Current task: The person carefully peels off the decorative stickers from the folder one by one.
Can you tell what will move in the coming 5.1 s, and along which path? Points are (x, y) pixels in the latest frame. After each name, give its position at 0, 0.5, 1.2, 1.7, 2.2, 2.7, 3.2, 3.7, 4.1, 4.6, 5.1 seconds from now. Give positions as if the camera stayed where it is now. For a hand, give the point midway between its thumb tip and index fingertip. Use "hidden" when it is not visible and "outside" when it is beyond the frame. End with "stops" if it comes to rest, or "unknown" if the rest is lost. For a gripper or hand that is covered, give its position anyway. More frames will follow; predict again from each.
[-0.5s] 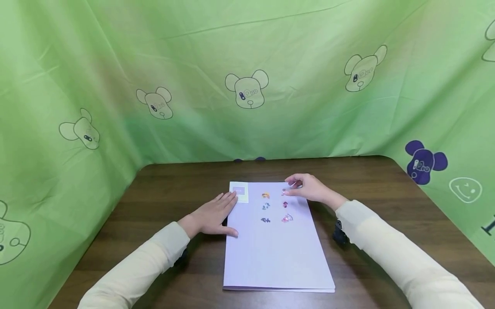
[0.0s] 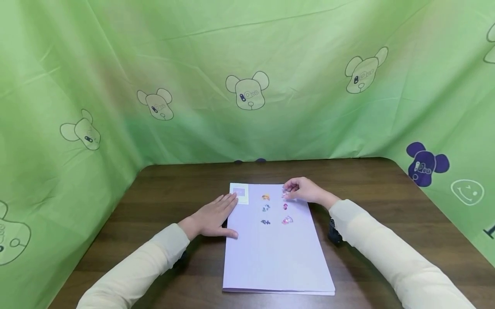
light pink cartoon sticker: (285, 194) (285, 194) (286, 195) (285, 194) (285, 195) (285, 194) (285, 192) (287, 189) (291, 184) (296, 184) (304, 182)
right hand: (297, 193) (297, 194) (297, 194) (297, 194) (298, 195) (297, 194) (298, 192) (301, 187) (305, 183) (311, 182) (318, 182)

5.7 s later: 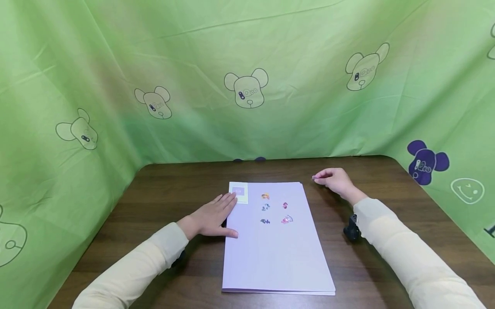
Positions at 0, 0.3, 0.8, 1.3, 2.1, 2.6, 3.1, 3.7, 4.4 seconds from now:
right hand: (328, 180) (329, 179) (328, 176) (328, 176) (328, 178) (329, 178) (328, 176) (318, 179) (305, 192)

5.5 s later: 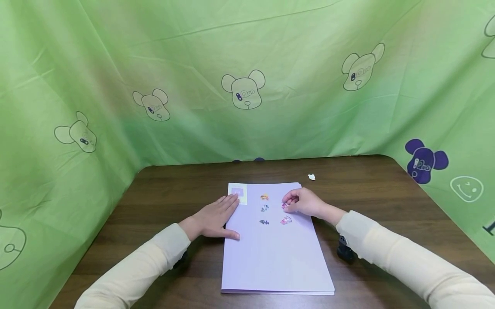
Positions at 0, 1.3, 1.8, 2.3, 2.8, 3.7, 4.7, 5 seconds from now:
small dark pink sticker: (285, 206) (285, 206) (285, 205) (285, 202) (287, 198) (304, 187) (323, 179) (324, 176)
right hand: (296, 206) (297, 208) (297, 206) (297, 202) (300, 198) (316, 188) (335, 179) (337, 176)

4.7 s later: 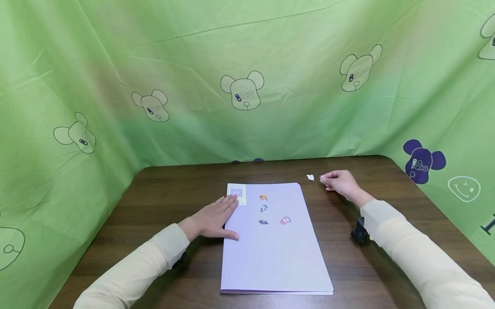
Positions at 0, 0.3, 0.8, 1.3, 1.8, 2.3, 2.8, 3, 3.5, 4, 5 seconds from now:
right hand: (334, 180) (335, 176) (335, 175) (334, 177) (334, 177) (333, 177) (335, 175) (333, 175) (323, 184) (310, 198) (298, 221)

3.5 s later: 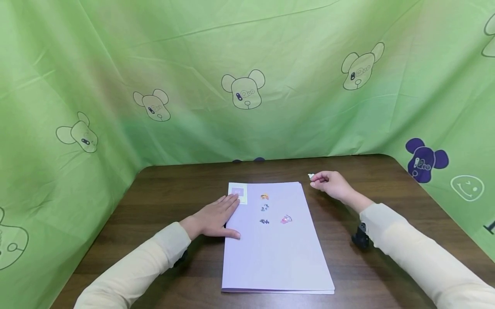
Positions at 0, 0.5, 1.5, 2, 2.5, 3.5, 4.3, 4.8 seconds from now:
large pink and white sticker: (286, 219) (286, 219) (286, 219) (286, 220) (285, 220) (286, 206) (305, 189) (324, 180)
right hand: (324, 183) (311, 197) (299, 220) (298, 222) (298, 221) (300, 204) (319, 188) (338, 180)

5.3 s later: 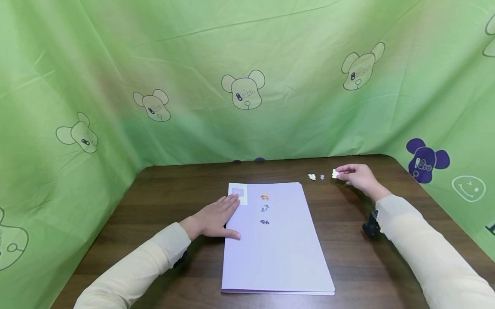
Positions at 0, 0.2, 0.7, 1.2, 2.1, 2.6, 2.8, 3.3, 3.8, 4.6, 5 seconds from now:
right hand: (349, 174) (349, 173) (349, 175) (348, 176) (347, 177) (348, 177) (349, 176) (344, 176) (327, 183) (295, 203) (283, 212)

